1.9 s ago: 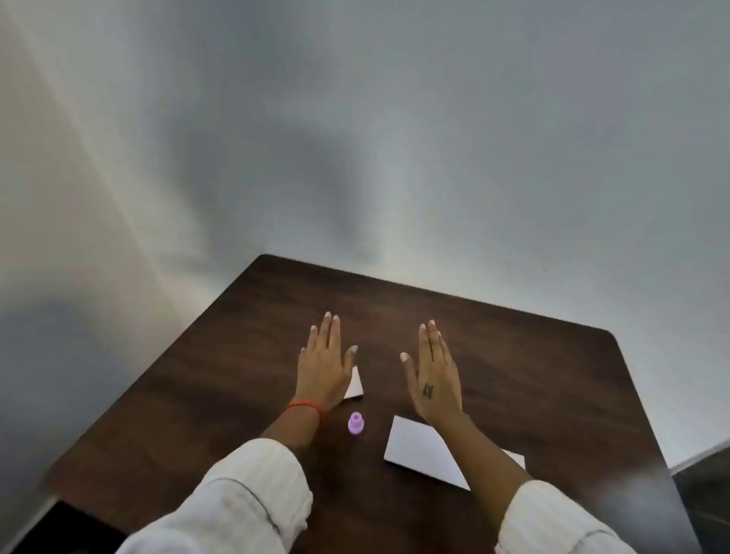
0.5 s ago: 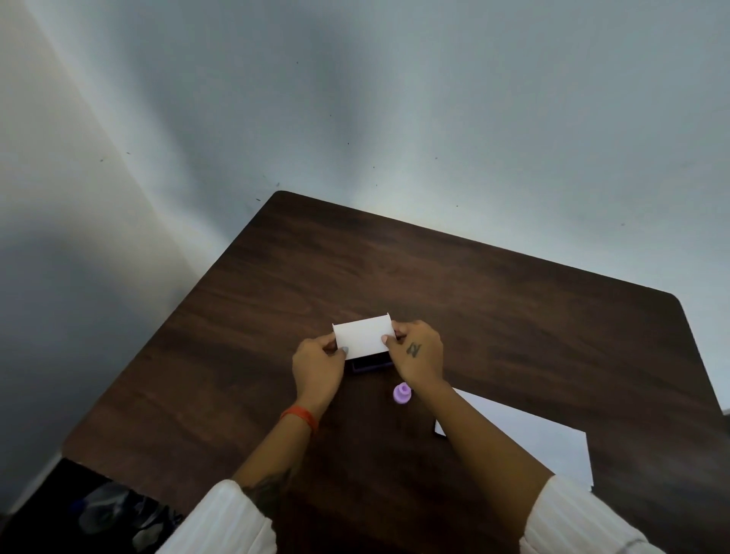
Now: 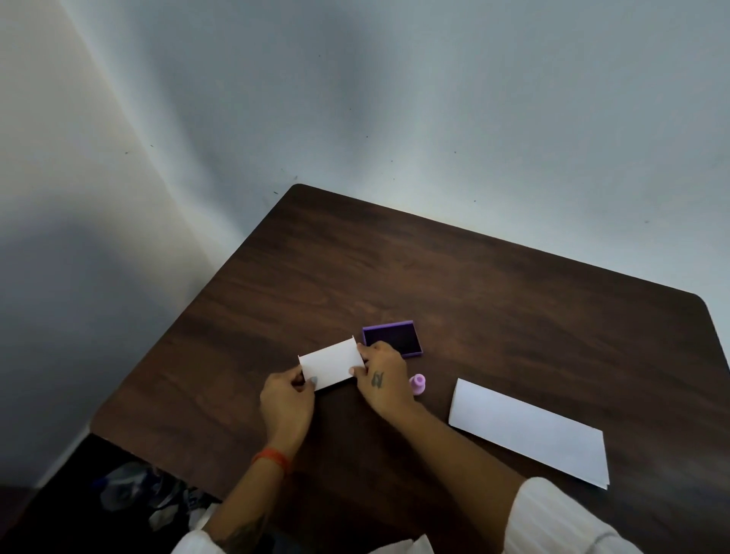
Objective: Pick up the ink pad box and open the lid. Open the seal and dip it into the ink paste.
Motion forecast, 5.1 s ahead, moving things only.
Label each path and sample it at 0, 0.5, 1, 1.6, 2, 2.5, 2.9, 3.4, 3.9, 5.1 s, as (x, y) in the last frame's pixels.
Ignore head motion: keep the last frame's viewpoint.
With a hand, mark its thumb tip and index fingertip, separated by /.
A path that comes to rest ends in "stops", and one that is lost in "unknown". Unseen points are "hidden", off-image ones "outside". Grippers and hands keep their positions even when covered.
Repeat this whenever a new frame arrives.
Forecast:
small pink seal stamp: (417, 383) (417, 383) (417, 383) (426, 372) (428, 375) (431, 374) (442, 371) (448, 369) (439, 353) (380, 346)
round pink seal cap: (416, 391) (415, 390) (415, 389) (417, 375) (419, 378) (423, 378) (414, 381) (415, 391) stops
left hand: (311, 378)/(302, 363) (331, 371)/(316, 338) (419, 400)/(412, 360) (422, 378)/(420, 361) (426, 382)/(423, 368) (428, 382)/(425, 368) (417, 390)/(414, 366) (416, 402)/(415, 378) (386, 365)/(359, 323) (383, 355)/(367, 322)
right hand: (353, 365)/(361, 338) (358, 355)/(364, 330) (410, 377)/(419, 367) (420, 373)/(423, 363) (426, 372)/(424, 365) (427, 373)/(429, 362) (447, 374)/(439, 365) (453, 379)/(445, 360) (444, 357)/(438, 349) (386, 344)/(381, 337)

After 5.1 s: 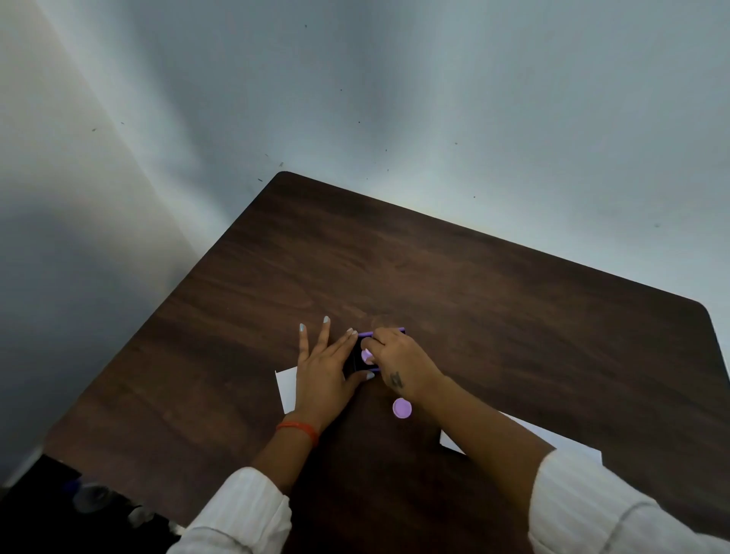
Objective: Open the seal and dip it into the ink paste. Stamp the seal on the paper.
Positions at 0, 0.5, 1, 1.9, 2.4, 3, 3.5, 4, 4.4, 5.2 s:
small pink seal stamp: (368, 356) (374, 346) (372, 349) (367, 344) (364, 346) (366, 346) (375, 352) (372, 355) (369, 352) (539, 418)
folded white paper: (525, 434) (525, 434) (525, 434) (525, 434) (525, 434) (525, 434) (525, 434) (525, 434) (525, 434) (511, 445)
left hand: (371, 366)/(355, 329) (370, 369)/(358, 330) (369, 367)/(361, 327) (369, 367)/(360, 326) (368, 367)/(359, 326) (371, 368)/(360, 326) (370, 370)/(359, 326) (370, 370)/(358, 327) (370, 369)/(359, 328) (459, 424)/(467, 377)
right hand: (376, 355)/(371, 346) (382, 345)/(381, 346) (370, 364)/(373, 337) (371, 356)/(366, 338) (368, 358)/(365, 334) (370, 345)/(369, 337) (383, 348)/(379, 350) (377, 347)/(371, 338) (374, 355)/(370, 337) (544, 424)/(531, 411)

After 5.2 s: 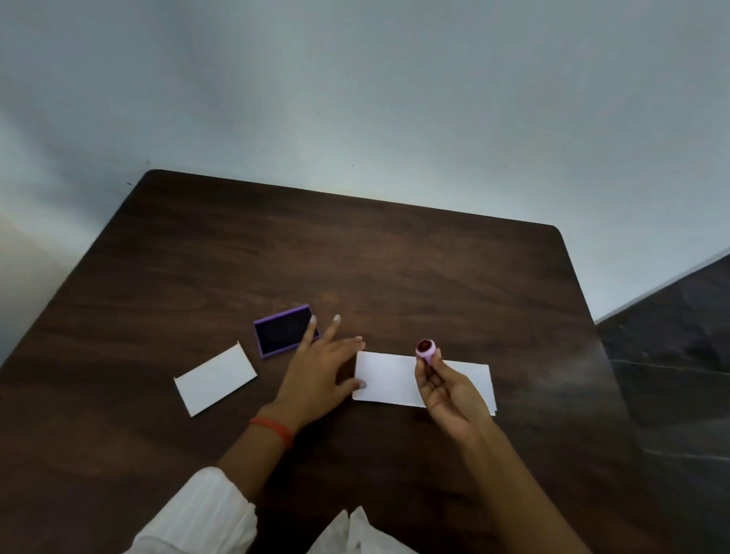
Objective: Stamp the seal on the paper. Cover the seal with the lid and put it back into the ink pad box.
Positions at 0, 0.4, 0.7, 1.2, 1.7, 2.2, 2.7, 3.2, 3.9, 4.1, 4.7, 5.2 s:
small pink seal stamp: (427, 351) (440, 358) (417, 357) (399, 358) (380, 363) (372, 364) (371, 365) (370, 365) (421, 374) (409, 386) (378, 384) (344, 382)
round pink seal cap: (312, 379) (312, 379) (312, 379) (312, 379) (312, 379) (312, 379) (312, 379) (312, 379) (312, 379) (312, 379) (322, 381) (326, 387)
folded white paper: (420, 383) (431, 378) (435, 374) stops
left hand: (365, 376)/(365, 332) (391, 391)/(382, 346) (385, 389)/(369, 343) (379, 391)/(367, 352) (376, 391)/(367, 355) (377, 388)/(367, 353) (377, 390)/(368, 359) (377, 389)/(369, 358) (357, 386)/(346, 346) (333, 391)/(321, 351) (329, 387)/(328, 361) (335, 394)/(333, 365)
right hand: (430, 354)/(421, 346) (440, 361)/(432, 355) (418, 358)/(411, 353) (391, 349)/(397, 353) (371, 355)/(379, 349) (362, 360)/(373, 354) (362, 356)/(371, 346) (364, 356)/(370, 350) (423, 376)/(413, 372) (410, 387)/(401, 384) (380, 385)/(373, 380) (333, 378)/(337, 375)

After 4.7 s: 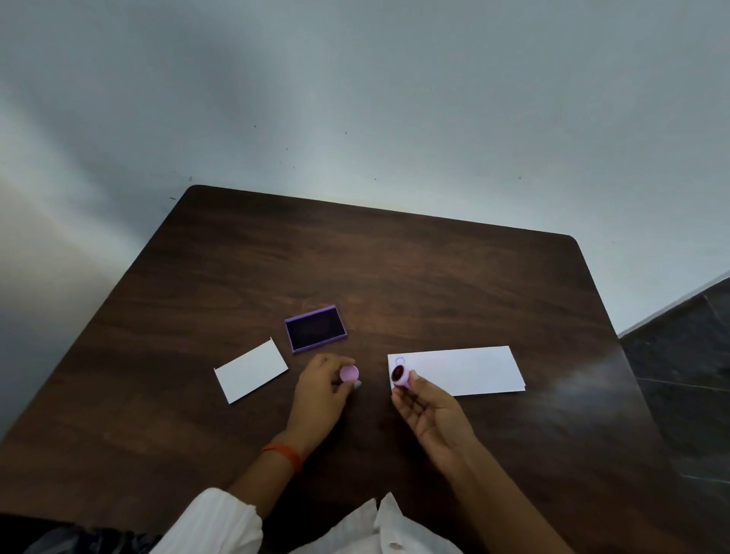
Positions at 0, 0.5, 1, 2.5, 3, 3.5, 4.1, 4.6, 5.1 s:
white ink pad lid: (251, 370) (251, 370) (251, 370) (251, 370) (251, 370) (258, 364) (255, 367) (283, 343) (321, 319)
small pink seal stamp: (401, 376) (371, 371) (368, 386) (365, 365) (360, 368) stops
round pink seal cap: (349, 374) (354, 377) (355, 387) (354, 368) (359, 374) stops
left hand: (355, 379)/(354, 355) (362, 383)/(360, 357) (360, 398)/(359, 369) (354, 382)/(353, 352) (338, 380)/(340, 352) (262, 355)/(256, 330) (235, 381)/(217, 363) (251, 353)/(244, 330) (285, 329)/(282, 309)
right hand: (404, 376)/(397, 372) (361, 367)/(365, 364) (356, 383)/(356, 380) (353, 364)/(359, 363) (350, 363)/(358, 361) (306, 361)/(311, 328) (275, 367)/(279, 348) (309, 339)/(310, 335) (346, 310)/(349, 302)

